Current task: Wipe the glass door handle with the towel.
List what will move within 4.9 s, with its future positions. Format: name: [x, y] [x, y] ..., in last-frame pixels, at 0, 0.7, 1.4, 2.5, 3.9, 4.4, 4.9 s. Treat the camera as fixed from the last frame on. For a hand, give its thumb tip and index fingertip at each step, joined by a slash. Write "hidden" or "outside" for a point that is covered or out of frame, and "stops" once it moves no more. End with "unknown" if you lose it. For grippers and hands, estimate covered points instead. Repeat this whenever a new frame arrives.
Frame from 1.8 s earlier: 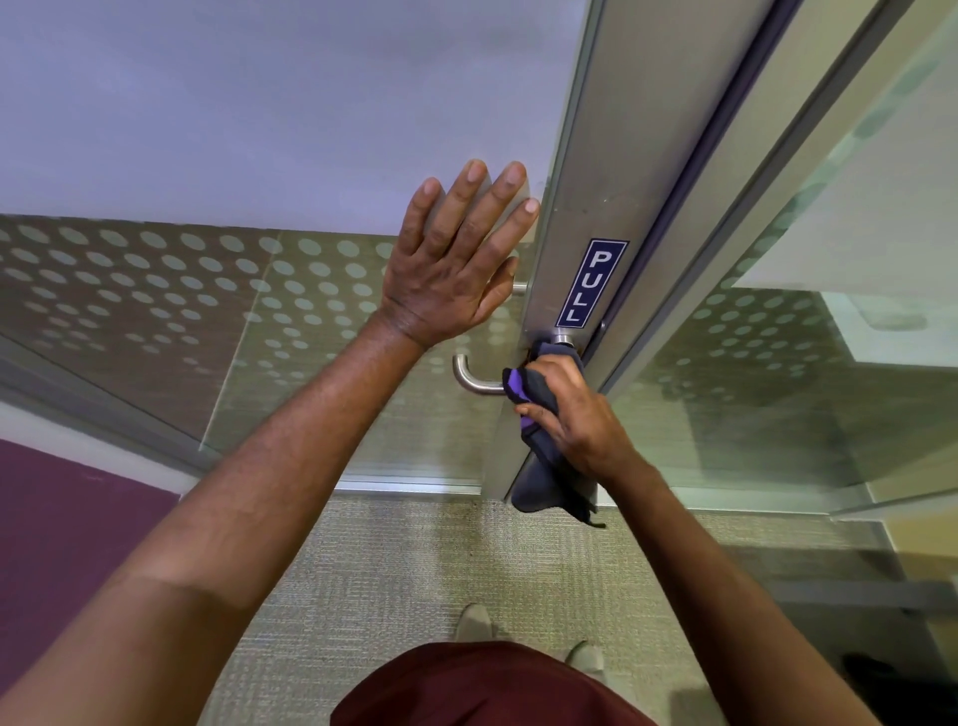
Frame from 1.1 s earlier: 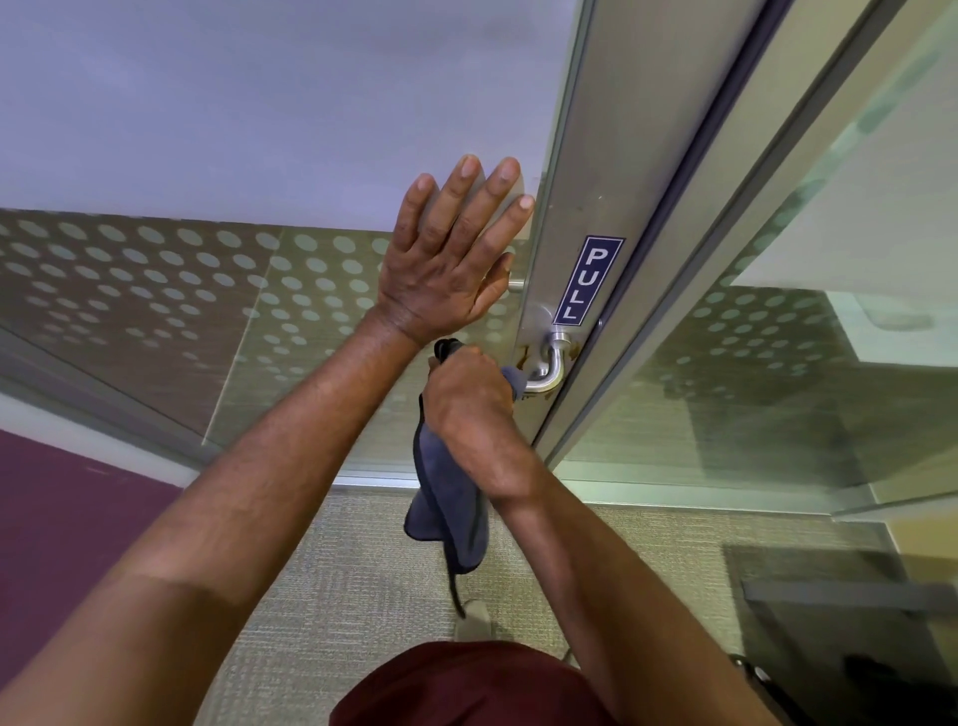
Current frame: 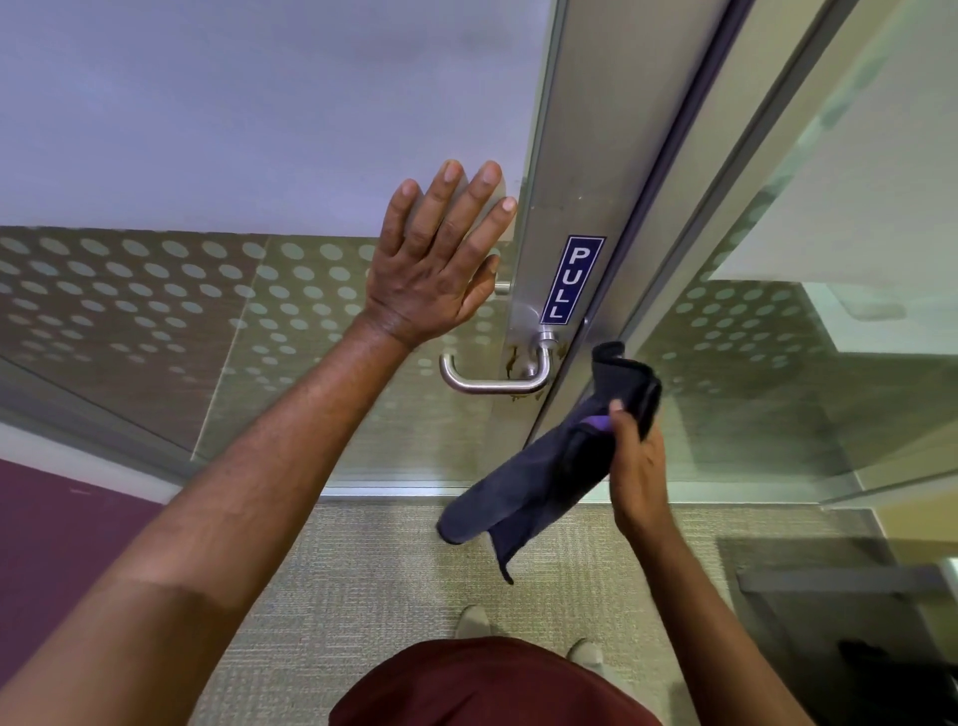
dark grey and purple towel: [551, 464] [556, 383] [535, 438] [535, 458] [500, 454] [482, 437] [485, 444]
right hand: [611, 403]/[602, 383] [568, 403]/[587, 335] [545, 431]/[550, 378] [535, 439]/[546, 401] [512, 423]/[546, 398] [498, 413]/[532, 405] [501, 415]/[538, 397]

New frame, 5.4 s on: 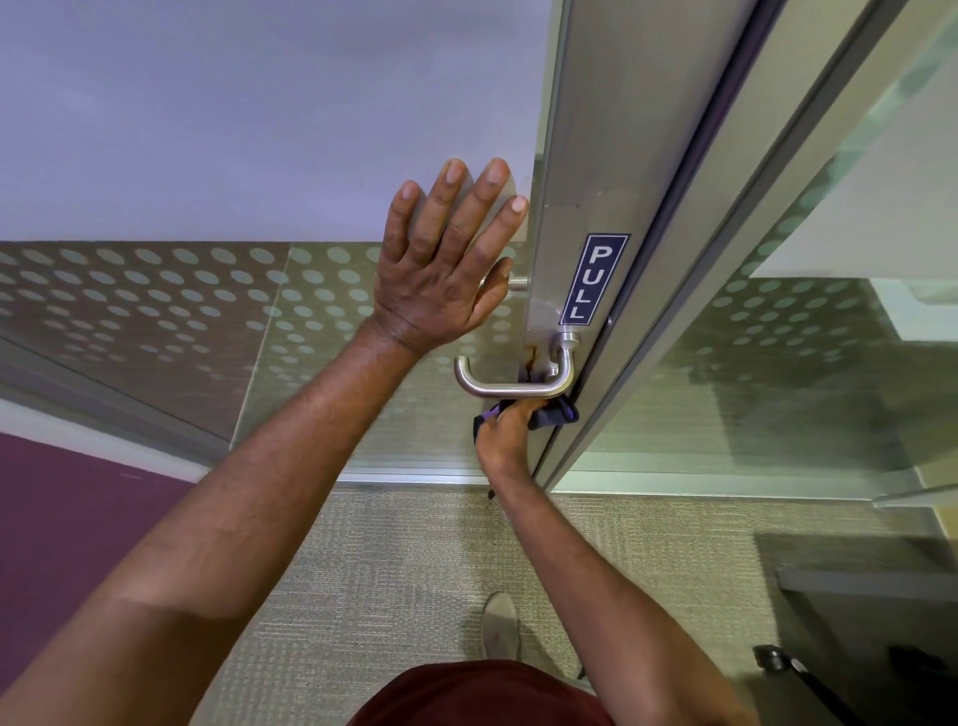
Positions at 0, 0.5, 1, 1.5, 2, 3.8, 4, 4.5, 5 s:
dark grey and purple towel: [536, 415] [515, 436] [559, 406] [571, 393] [522, 443] hidden hidden hidden [508, 384]
left hand: [489, 243]/[491, 180] [491, 238]/[493, 173] [488, 240]/[489, 176] [497, 240]/[498, 177] [496, 244]/[497, 180] [501, 253]/[505, 189] [506, 258]/[511, 192] [504, 258]/[509, 192] [500, 250]/[507, 181]
right hand: [492, 423]/[520, 398] [530, 425]/[562, 392] [573, 405]/[594, 359] [577, 424]/[595, 357] [528, 453]/[548, 403] unknown

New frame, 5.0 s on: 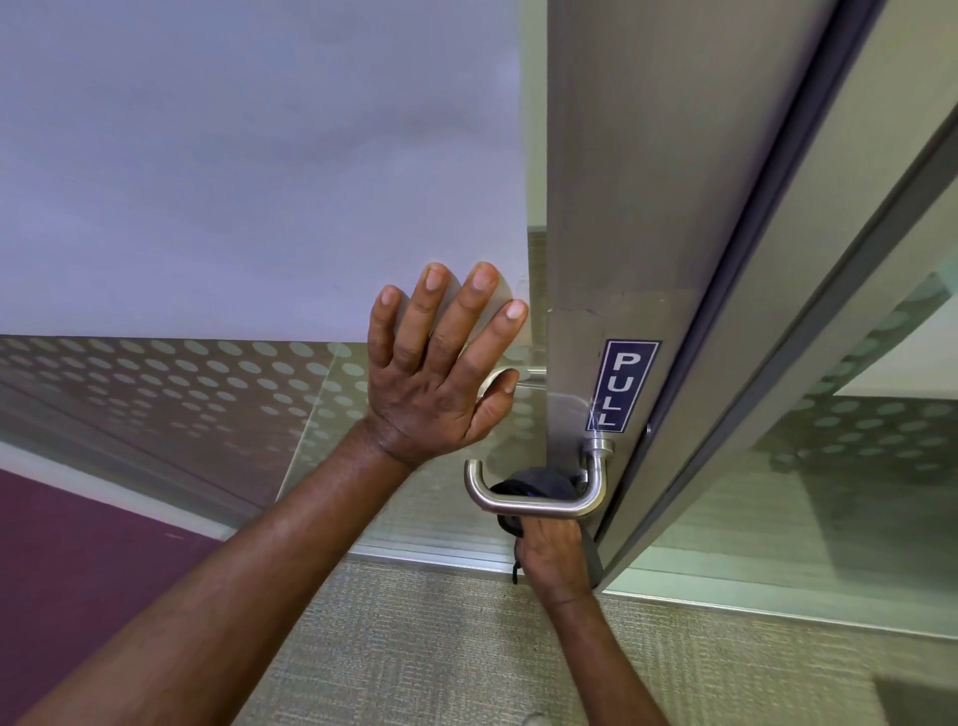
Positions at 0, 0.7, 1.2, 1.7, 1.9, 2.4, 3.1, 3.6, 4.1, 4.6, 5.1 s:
dark grey and purple towel: [539, 488] [551, 534] [573, 532] [560, 543] [554, 535] [550, 526] [529, 452] [525, 499] [579, 546] [605, 569] [553, 504]
left hand: [503, 363]/[503, 292] [509, 368]/[506, 295] [508, 367]/[503, 297] [510, 366]/[505, 295] [504, 365]/[499, 296] [504, 362]/[500, 297] [500, 365]/[494, 295] [498, 355]/[488, 282] [502, 345]/[491, 276] [498, 352]/[490, 283] [503, 354]/[493, 285]
right hand: [536, 534]/[523, 498] [579, 592]/[564, 531] [574, 570]/[606, 498] [569, 541]/[596, 498] [564, 568]/[587, 517] [557, 558]/[544, 524] [511, 483]/[508, 448] [539, 565]/[515, 499] [611, 580]/[587, 520] [657, 533]/[648, 450] [562, 551]/[554, 478]

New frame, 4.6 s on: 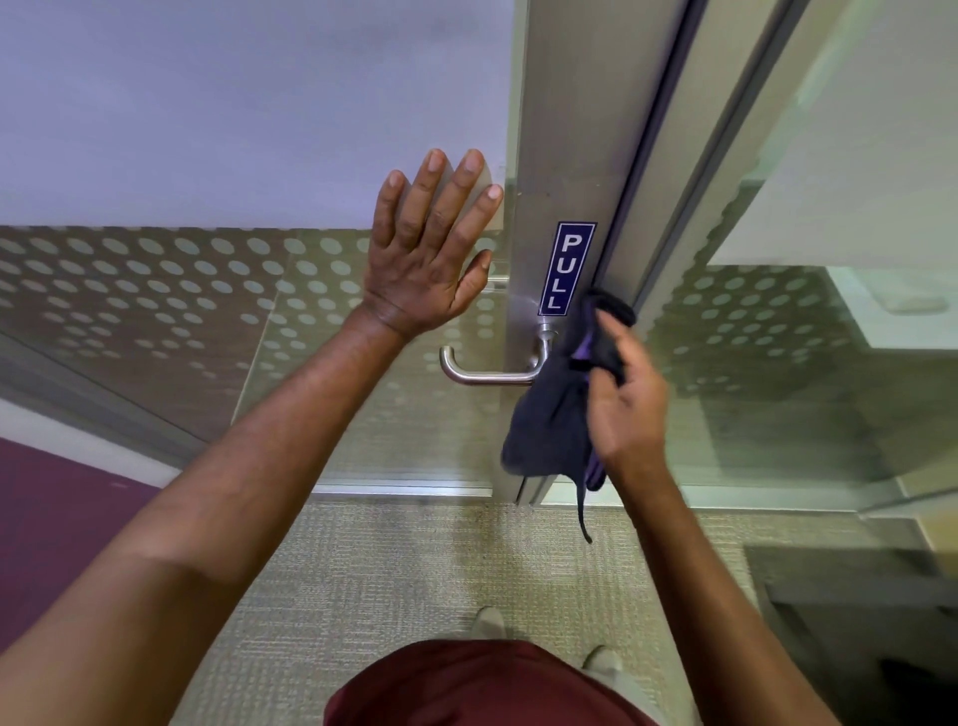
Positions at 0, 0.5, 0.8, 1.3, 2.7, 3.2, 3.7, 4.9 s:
dark grey and purple towel: [557, 407] [516, 371] [509, 378] [513, 404] [506, 428] [501, 415] [496, 425] [515, 434]
right hand: [594, 377]/[588, 317] [523, 407]/[517, 350] [465, 404]/[453, 346] [531, 453]/[510, 387] [519, 410]/[524, 393] [466, 418]/[506, 383] [510, 399]/[540, 400] [461, 412]/[484, 397]

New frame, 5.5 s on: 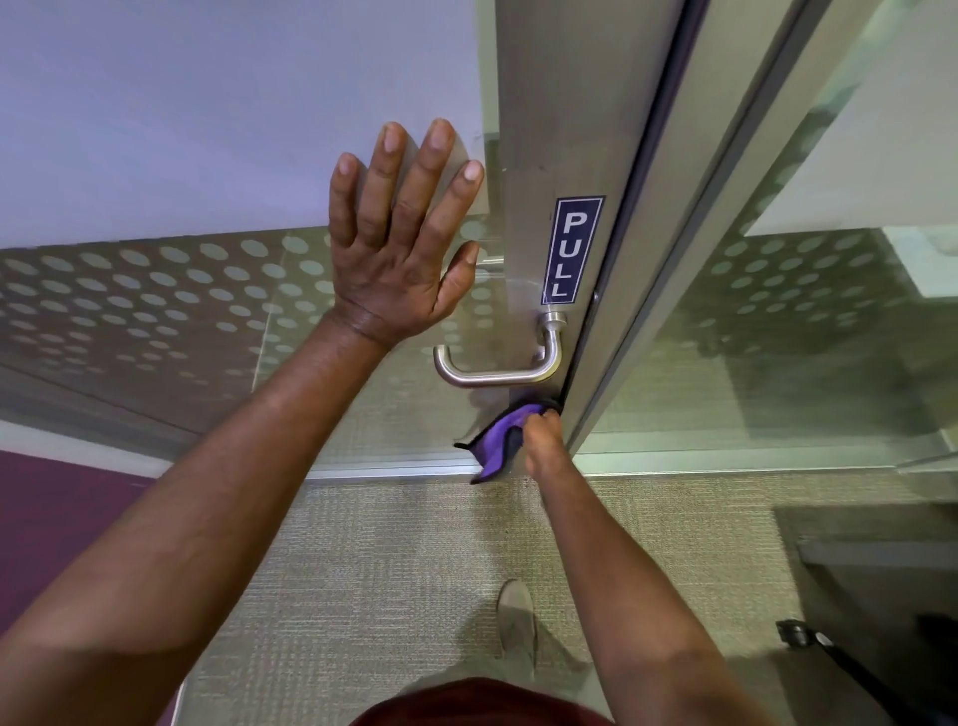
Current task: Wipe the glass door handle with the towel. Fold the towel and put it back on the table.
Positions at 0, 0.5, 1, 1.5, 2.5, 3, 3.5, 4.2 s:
dark grey and purple towel: [503, 436] [522, 422] [573, 442] [621, 463] [599, 474] [622, 480] [864, 509] [824, 578]
left hand: [456, 228]/[441, 149] [452, 220]/[438, 141] [467, 232]/[455, 147] [590, 400]/[591, 365] [573, 378]/[575, 379] [585, 404]/[558, 387] [887, 277]/[835, 284] [753, 414]/[820, 489]
right hand: [526, 435]/[524, 412] [539, 421]/[553, 373] [602, 430]/[612, 372] [681, 412]/[624, 376] [639, 472]/[685, 427] [776, 453]/[779, 404] outside [956, 613]/[932, 536]

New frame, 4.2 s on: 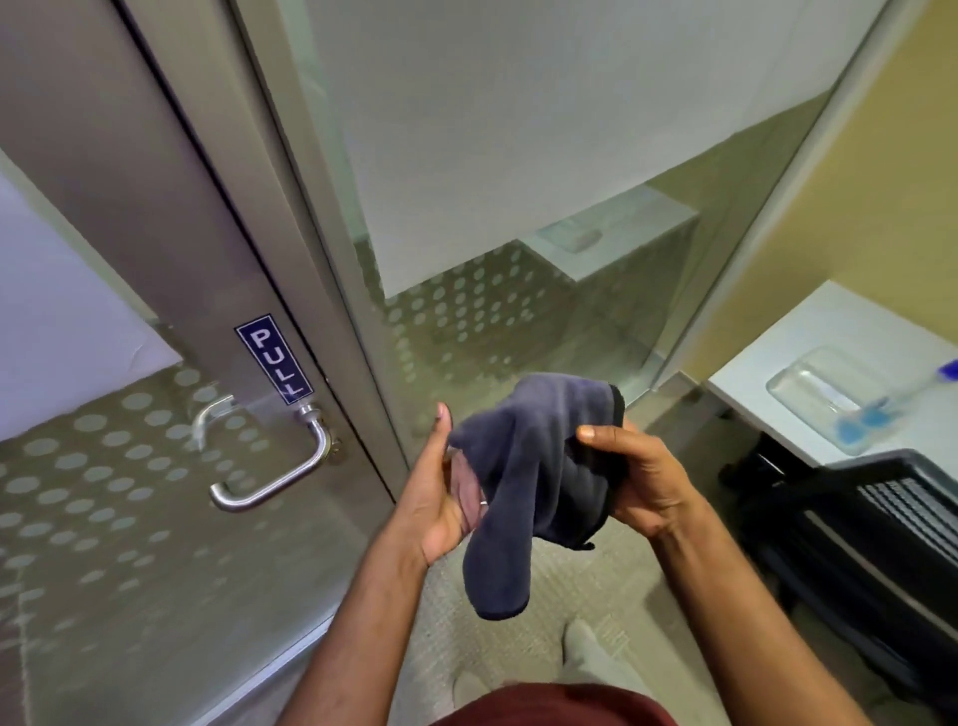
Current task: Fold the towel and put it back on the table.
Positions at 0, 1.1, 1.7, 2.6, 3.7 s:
dark grey and purple towel: [536, 472] [839, 342] [903, 310] [894, 359] [883, 371]
left hand: [458, 398]/[520, 423] [816, 274]/[789, 274] [940, 289]/[898, 274] [880, 359]/[879, 346] [846, 375]/[852, 362]
right hand: [580, 446]/[560, 414] [911, 341]/[929, 305] [906, 321]/[956, 293] [897, 369]/[903, 368] [878, 374]/[877, 382]

